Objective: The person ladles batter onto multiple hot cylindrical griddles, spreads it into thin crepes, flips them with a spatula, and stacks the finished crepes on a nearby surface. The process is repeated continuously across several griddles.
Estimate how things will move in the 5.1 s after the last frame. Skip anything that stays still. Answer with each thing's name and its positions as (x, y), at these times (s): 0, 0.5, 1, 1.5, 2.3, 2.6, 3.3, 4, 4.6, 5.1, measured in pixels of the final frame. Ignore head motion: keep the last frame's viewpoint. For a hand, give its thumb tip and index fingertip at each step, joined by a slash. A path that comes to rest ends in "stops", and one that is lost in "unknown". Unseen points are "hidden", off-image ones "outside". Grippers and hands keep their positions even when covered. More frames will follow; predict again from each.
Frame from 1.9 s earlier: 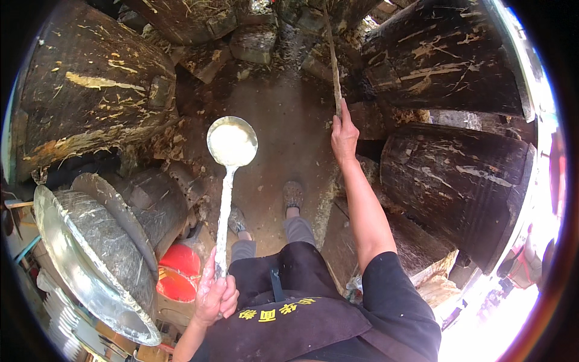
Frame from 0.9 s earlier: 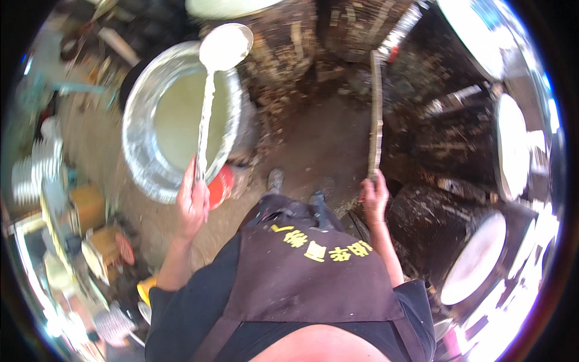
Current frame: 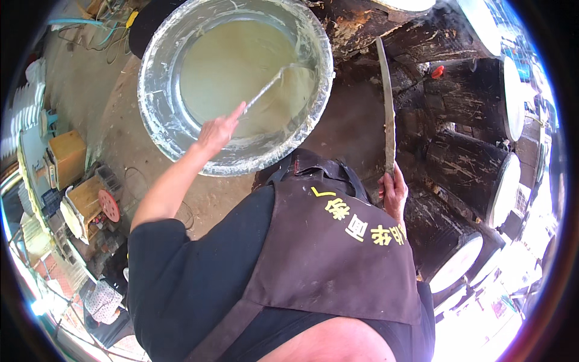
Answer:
long-handled metal ladle: (265, 89) (275, 152) (220, 158) (333, 93) (533, 143) (525, 130) hidden hidden hidden hidden
long flat spreading stick: (389, 113) (396, 128) (346, 132) (397, 111) (521, 172) (519, 153) (515, 135) (516, 120) (517, 129) (519, 133)
left hand: (234, 130)/(242, 110) (247, 197)/(262, 187) (227, 251)/(225, 219) (285, 164)/(293, 136) (528, 135)/(524, 141) (520, 127)/(517, 124) (534, 87)/(531, 90) unknown
right hand: (387, 177)/(391, 162) (398, 190)/(399, 175) (391, 174)/(385, 157) (409, 174)/(414, 155) (501, 189)/(511, 186) (499, 171)/(507, 168) (503, 141)/(508, 141) (506, 129)/(511, 125) (508, 133)/(514, 128) (512, 137)/(517, 131)

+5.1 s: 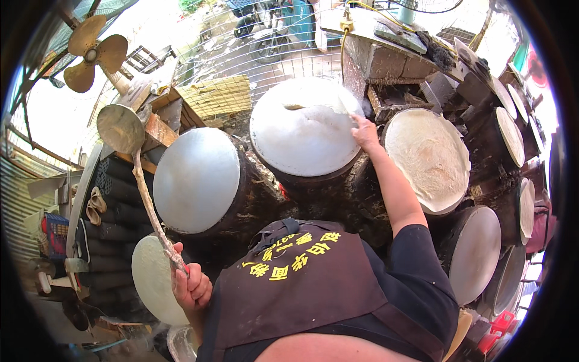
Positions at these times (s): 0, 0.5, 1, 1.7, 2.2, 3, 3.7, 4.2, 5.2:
long-handled metal ladle: (144, 188) (157, 191) (159, 199) (155, 202) (156, 206) (171, 205) (184, 186) (183, 200) (217, 191)
long flat spreading stick: (348, 110) (323, 113) (304, 124) (296, 120) (300, 130) (318, 132) (320, 139) (310, 168) (335, 174)
left hand: (174, 269)/(177, 244) (196, 281)/(195, 253) (201, 287)/(200, 259) (205, 292)/(201, 262) (207, 293)/(202, 262) (217, 287)/(215, 257) (194, 266)/(207, 239) (183, 267)/(195, 243) (206, 260)/(220, 233)
right hand: (353, 130)/(346, 114) (339, 125)/(329, 112) (333, 134)/(318, 123) (339, 121)/(325, 118) (345, 118)/(336, 118) (366, 111)/(356, 113) (349, 185)/(342, 165) (329, 213)/(328, 196) (356, 198)/(354, 185)

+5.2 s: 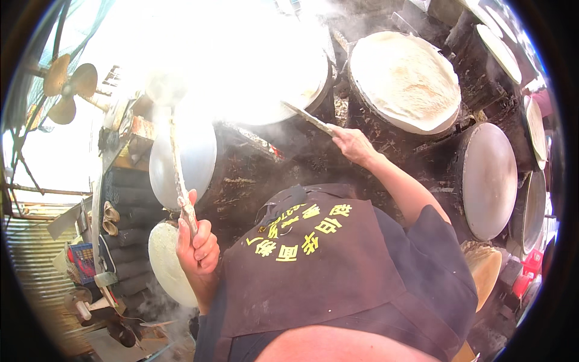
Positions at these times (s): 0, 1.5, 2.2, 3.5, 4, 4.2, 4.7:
long-handled metal ladle: (175, 154) (211, 108) (204, 130) (247, 106) (219, 141) (220, 171) (264, 160)
long flat spreading stick: (306, 116) (320, 68) (313, 70) (302, 115) (303, 105) (281, 129) (189, 194)
left hand: (177, 220)/(189, 194) (193, 182)/(213, 163) (189, 201)/(212, 180) (251, 121)/(247, 116) (205, 193)/(219, 178) (201, 212)/(210, 199) (222, 189)/(241, 186)
right hand: (335, 135)/(329, 122) (327, 91)/(324, 76) (318, 90)/(309, 76) (309, 142)/(308, 122) (319, 135)/(310, 116) (309, 147)/(296, 130) (253, 205)/(236, 191)

